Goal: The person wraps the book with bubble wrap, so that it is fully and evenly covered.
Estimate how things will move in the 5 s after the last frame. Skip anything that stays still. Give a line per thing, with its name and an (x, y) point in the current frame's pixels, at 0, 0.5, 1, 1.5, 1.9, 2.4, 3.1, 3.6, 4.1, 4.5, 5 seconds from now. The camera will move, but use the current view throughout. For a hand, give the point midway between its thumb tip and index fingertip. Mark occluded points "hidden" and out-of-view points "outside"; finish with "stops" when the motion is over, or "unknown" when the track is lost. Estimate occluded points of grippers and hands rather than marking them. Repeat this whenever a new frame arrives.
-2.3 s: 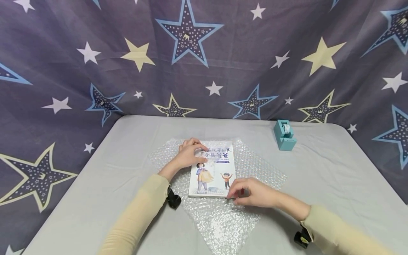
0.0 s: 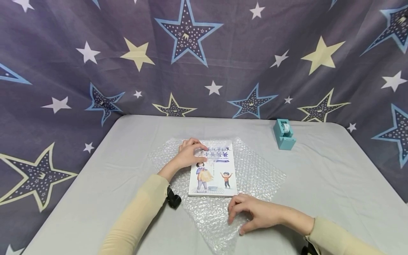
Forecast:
clear bubble wrap sheet: (216, 181) (216, 180) (217, 178) (217, 175) (217, 171) stops
left hand: (204, 154) (203, 154) (203, 155) (204, 155) (204, 155) (204, 155) (204, 155) (207, 154) (207, 158) (211, 158) (212, 159)
right hand: (230, 228) (230, 220) (228, 207) (225, 194) (224, 182) (227, 173) (228, 168) (228, 168) (228, 168) (232, 170) (244, 172)

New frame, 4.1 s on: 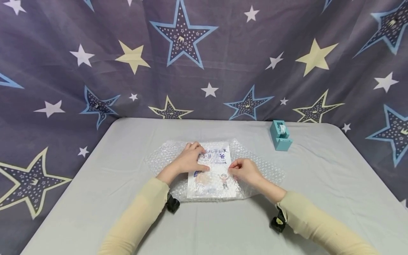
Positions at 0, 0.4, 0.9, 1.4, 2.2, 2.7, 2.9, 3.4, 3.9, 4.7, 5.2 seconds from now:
clear bubble wrap sheet: (214, 171) (214, 171) (213, 171) (214, 172) (214, 172) (212, 171) (211, 171) (207, 172) (201, 171) (196, 171) (195, 171)
right hand: (225, 170) (229, 172) (241, 174) (265, 173) (266, 170) (262, 164) (258, 162) (249, 158) (233, 160) (214, 167) (208, 173)

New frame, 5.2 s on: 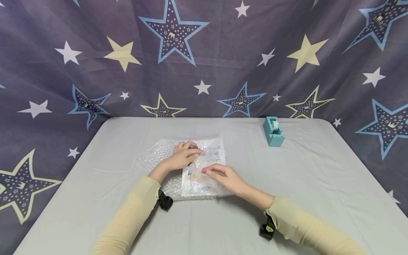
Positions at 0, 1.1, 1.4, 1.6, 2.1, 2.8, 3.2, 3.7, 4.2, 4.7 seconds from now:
left hand: (197, 153) (199, 158) (199, 158) (198, 158) (183, 152) (144, 152) (145, 153) (150, 149) (157, 147) (166, 151)

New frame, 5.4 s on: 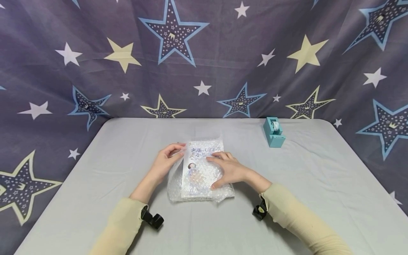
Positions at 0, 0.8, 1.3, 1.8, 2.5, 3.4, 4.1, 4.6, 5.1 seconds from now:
left hand: (180, 151) (196, 154) (202, 157) (205, 161) stops
right hand: (205, 172) (205, 171) (206, 171) (208, 170) (213, 161) (235, 158) (259, 145) (271, 138) (275, 134)

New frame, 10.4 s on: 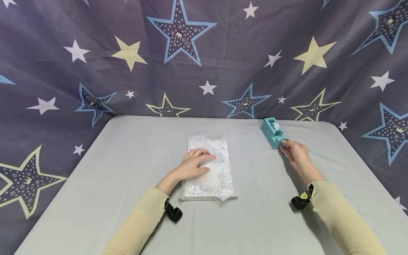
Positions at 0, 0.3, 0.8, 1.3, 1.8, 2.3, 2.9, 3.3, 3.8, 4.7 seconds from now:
teal tape dispenser: (273, 133) (271, 134) (266, 135) stops

